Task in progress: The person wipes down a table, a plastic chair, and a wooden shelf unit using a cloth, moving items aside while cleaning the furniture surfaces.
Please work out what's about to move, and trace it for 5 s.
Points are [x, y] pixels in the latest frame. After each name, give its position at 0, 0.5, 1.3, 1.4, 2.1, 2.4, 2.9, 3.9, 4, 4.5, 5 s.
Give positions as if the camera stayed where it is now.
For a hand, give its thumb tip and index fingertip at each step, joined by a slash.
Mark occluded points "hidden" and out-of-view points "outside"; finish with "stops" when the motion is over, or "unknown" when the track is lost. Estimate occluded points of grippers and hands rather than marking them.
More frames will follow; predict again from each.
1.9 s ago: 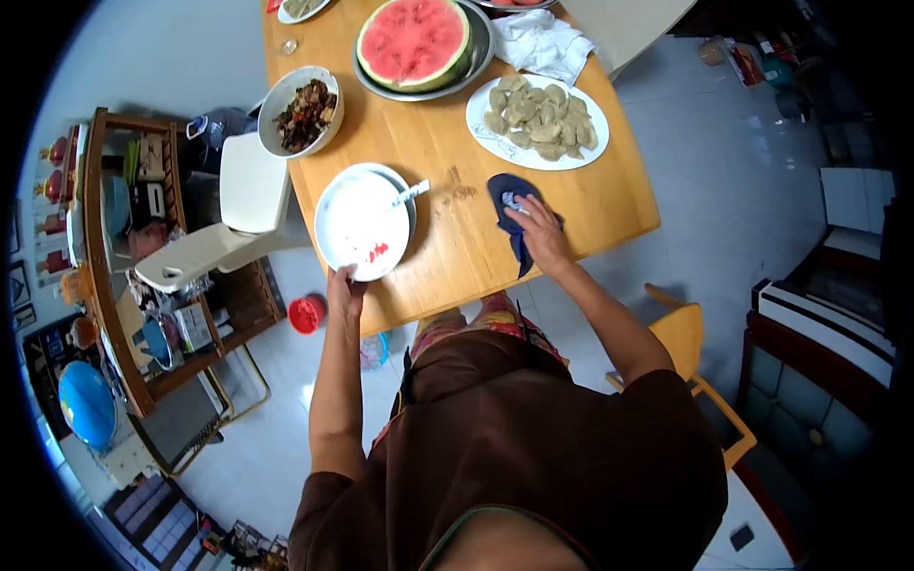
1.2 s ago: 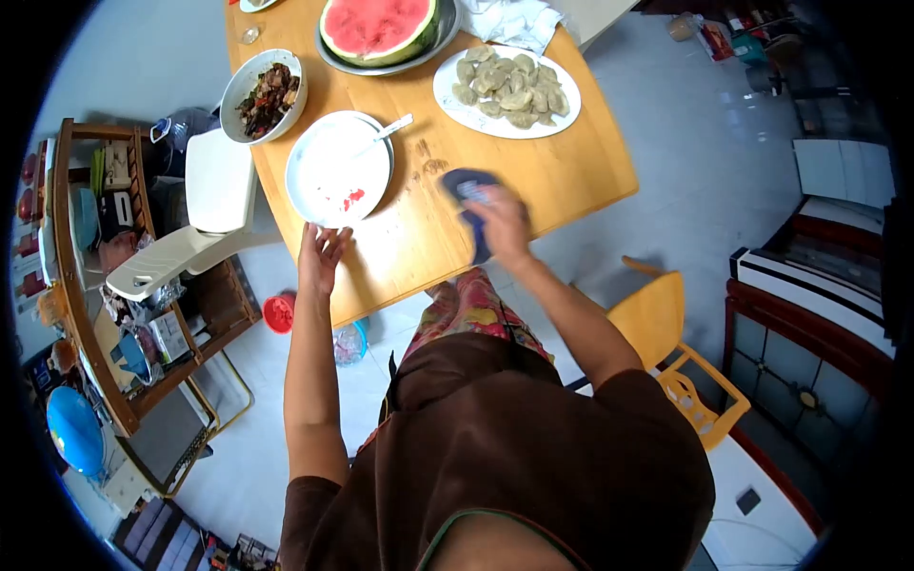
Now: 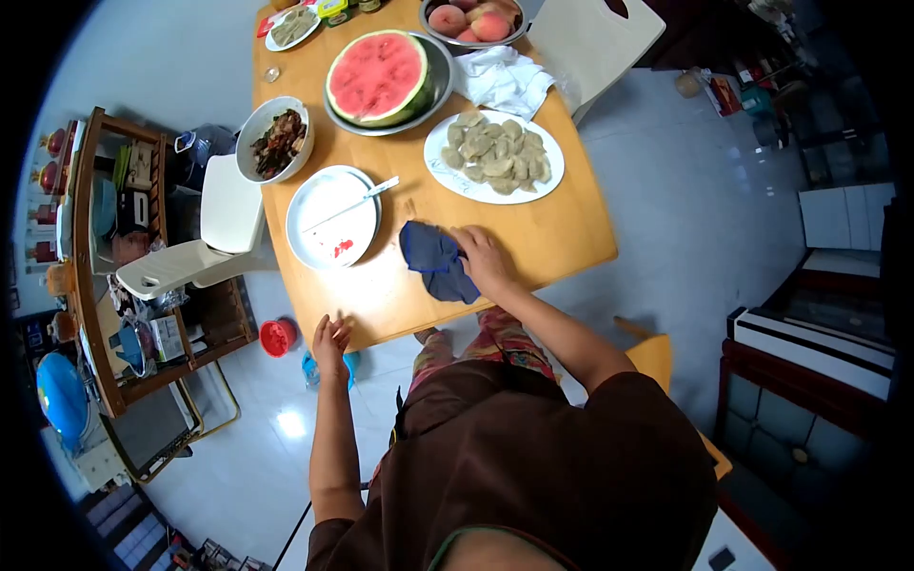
dark blue cloth: [438, 261] [440, 247] [395, 282] [398, 282] [435, 249] [421, 270] [429, 196] [452, 270] [449, 265] [471, 240] [564, 216]
oval plate of dumplings: [494, 156] [494, 156] [494, 156] [494, 156] [494, 156] [493, 157] [564, 219] [564, 218] [550, 200] [493, 144] [493, 144]
left hand: [328, 321]/[329, 312] [476, 272]/[475, 238] [427, 305]/[413, 268] [430, 303]/[418, 267] [464, 276]/[459, 243] [450, 302]/[426, 270] [451, 229]/[439, 191] [457, 318]/[470, 280] [456, 314]/[467, 276] [500, 277]/[485, 244] [513, 213]/[513, 206]
right hand: [462, 255]/[455, 229] [565, 161]/[565, 148] [526, 75]/[526, 64] [541, 72]/[543, 61] [554, 111]/[552, 103] [556, 163]/[550, 162] [617, 254]/[613, 253] [611, 262]/[606, 258] [600, 242]/[594, 240] [561, 183]/[559, 175] [549, 242]/[553, 212]

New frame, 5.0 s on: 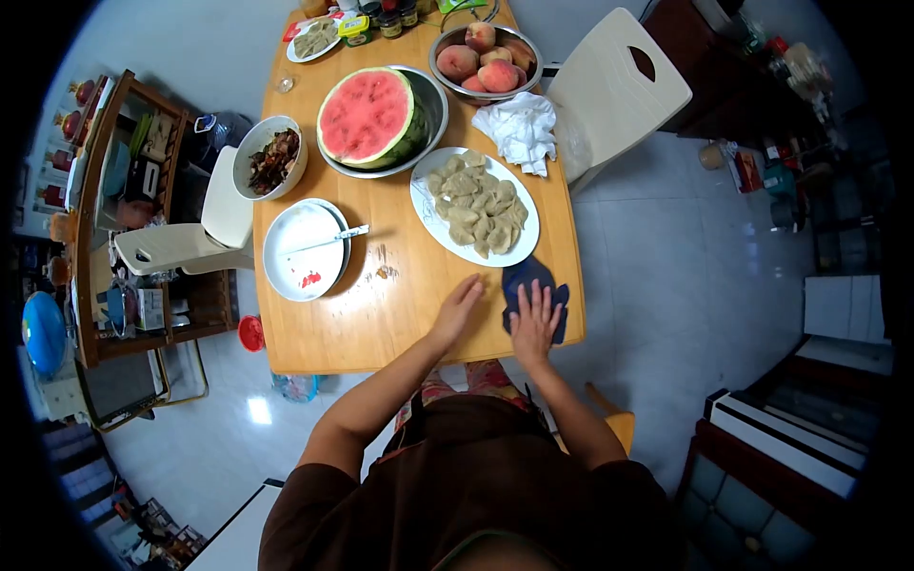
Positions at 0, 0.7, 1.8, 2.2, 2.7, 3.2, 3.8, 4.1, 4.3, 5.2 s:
dark blue cloth: [533, 293] [551, 280] [401, 246] [393, 326] [393, 322] [294, 294] [352, 353] [418, 357] [390, 368] [288, 344]
stack of white plates with a knife: [304, 250] [304, 250] [304, 250] [306, 250] [326, 236] [331, 227] stops
left hand: [475, 284]/[481, 274] [470, 267]/[460, 253] [327, 346]/[324, 338] [287, 293]/[282, 288] [320, 285]/[315, 270] [295, 344]/[282, 337] [311, 388]/[301, 379] [307, 396]/[304, 387] [310, 396]/[309, 387] [311, 404]/[310, 397]
right hand: [513, 315]/[522, 287] [534, 304]/[540, 276] [398, 276]/[387, 249] [404, 357]/[385, 336] [401, 355]/[383, 331] [306, 321]/[285, 301] [376, 379]/[344, 370] [436, 374]/[417, 359] [392, 359]/[390, 337] [290, 367]/[274, 355]

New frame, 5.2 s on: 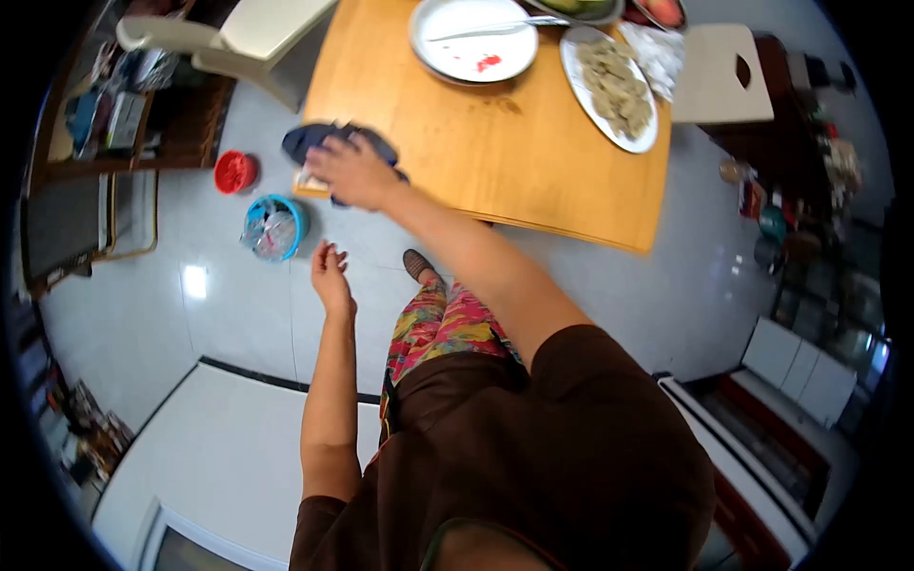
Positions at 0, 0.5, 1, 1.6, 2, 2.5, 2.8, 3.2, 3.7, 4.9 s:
dark blue cloth: [340, 153] [608, 222] [661, 178] [652, 206] [656, 132] [606, 226] [538, 207] [368, 185] [391, 190] [358, 19]
left hand: [331, 249]/[329, 241] [441, 206]/[442, 166] [520, 219]/[521, 164] [519, 217]/[519, 160] [520, 219]/[519, 160] [524, 218]/[522, 159] [519, 190]/[497, 154] [402, 276]/[376, 261] [367, 315]/[347, 301] [314, 172]/[288, 145]
right hand: [331, 186]/[312, 165] [589, 243]/[598, 220] [650, 175]/[665, 162] [650, 203]/[664, 192] [665, 119]/[665, 114] [598, 256]/[597, 236] [528, 240]/[504, 230] [375, 215]/[346, 206] [402, 226]/[373, 209] [333, 34]/[329, 11]

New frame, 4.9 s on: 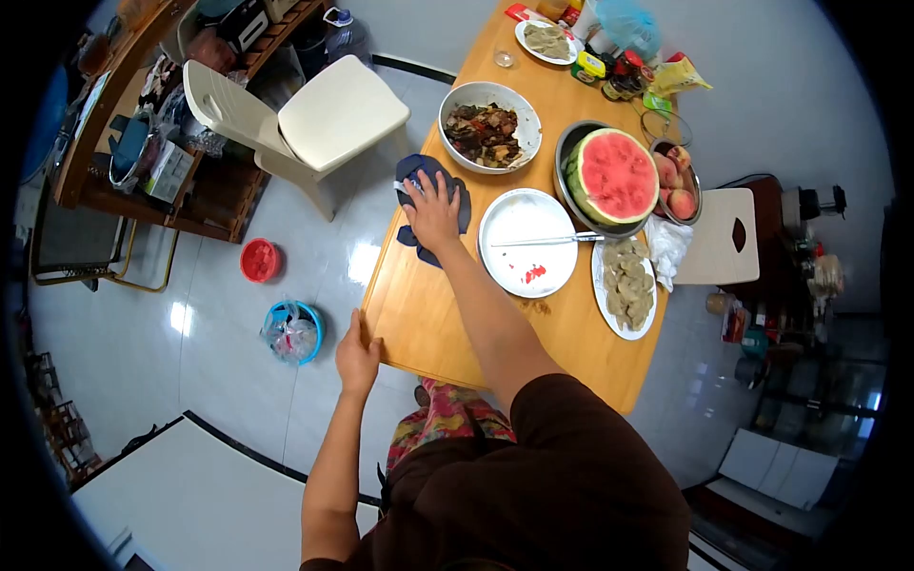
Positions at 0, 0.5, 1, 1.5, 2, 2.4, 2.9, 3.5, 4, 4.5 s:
dark blue cloth: [431, 200] [430, 193] [375, 343] [421, 270] [402, 331] [408, 282] [577, 392] [376, 350] [301, 370] [374, 319]
left hand: [376, 342]/[354, 311] [367, 331]/[343, 307] [322, 340]/[310, 327] [373, 363]/[355, 336] [375, 362]/[353, 334] [381, 371]/[360, 341] [379, 373]/[362, 342] [348, 377]/[342, 354] [295, 369]/[297, 351] [367, 319]/[375, 311]
right hand: [406, 207]/[407, 182] [396, 203]/[399, 192] [350, 370]/[345, 357] [399, 279]/[405, 252] [389, 365]/[386, 333] [394, 302]/[395, 271] [560, 399]/[574, 389] [373, 375]/[370, 356] [313, 369]/[312, 343] [399, 302]/[402, 276]

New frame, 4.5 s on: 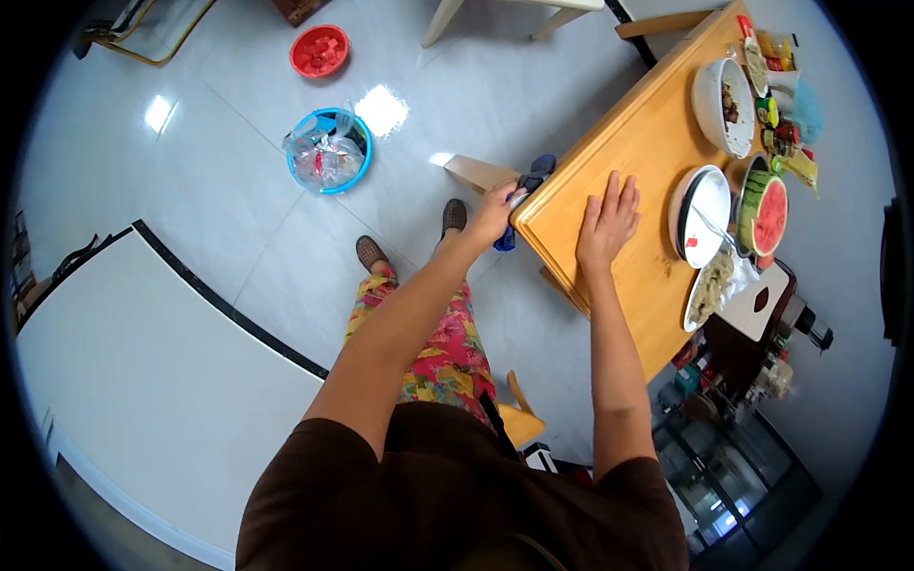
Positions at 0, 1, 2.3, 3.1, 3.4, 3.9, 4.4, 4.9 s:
dark blue cloth: [524, 191] [505, 175] [507, 178] [540, 176] [502, 176] [503, 204] [505, 192] [524, 284]
left hand: [521, 188]/[525, 182] [506, 182]/[505, 184] [501, 191]/[507, 184] [529, 197]/[539, 188] [502, 191]/[502, 175] [505, 204]/[512, 200] [514, 213]/[497, 193] [516, 287]/[525, 278]

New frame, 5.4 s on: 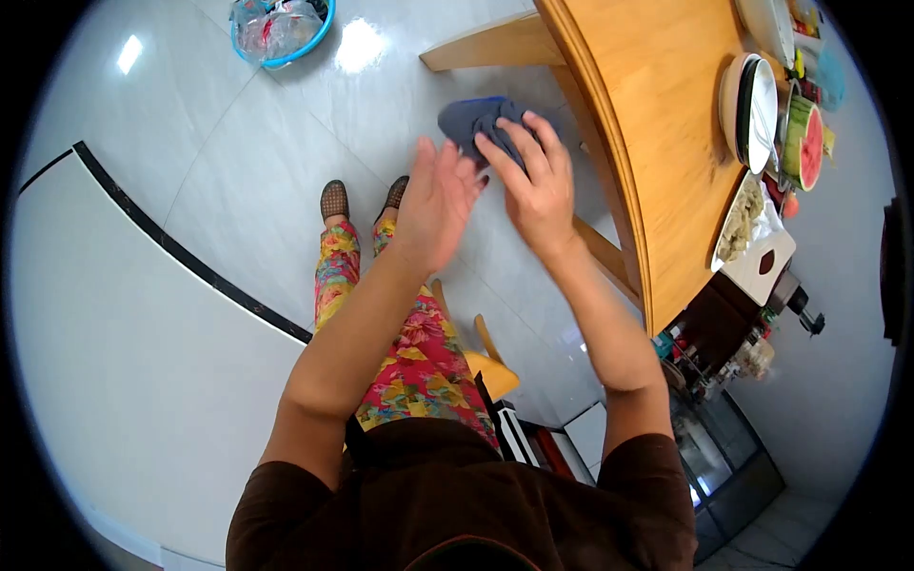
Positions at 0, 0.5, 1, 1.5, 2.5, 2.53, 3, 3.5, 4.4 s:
dark blue cloth: [486, 128] [597, 197] [579, 133] [642, 320] [621, 320] [623, 318] [584, 286] [660, 336] [652, 194]
left hand: [417, 134]/[475, 123] [282, 166]/[310, 148] [405, 139]/[398, 99] [680, 225]/[704, 208] [675, 212]/[699, 195] [675, 214]/[699, 196] [677, 216]/[699, 200] [670, 214]/[698, 196] [541, 190]/[558, 145]
right hand: [505, 167]/[484, 140] [607, 232]/[604, 213] [598, 181]/[598, 150] [643, 337]/[653, 327] [643, 316]/[641, 301] [643, 314]/[642, 299] [620, 277]/[614, 264] [676, 344]/[670, 329] [593, 218]/[595, 206]

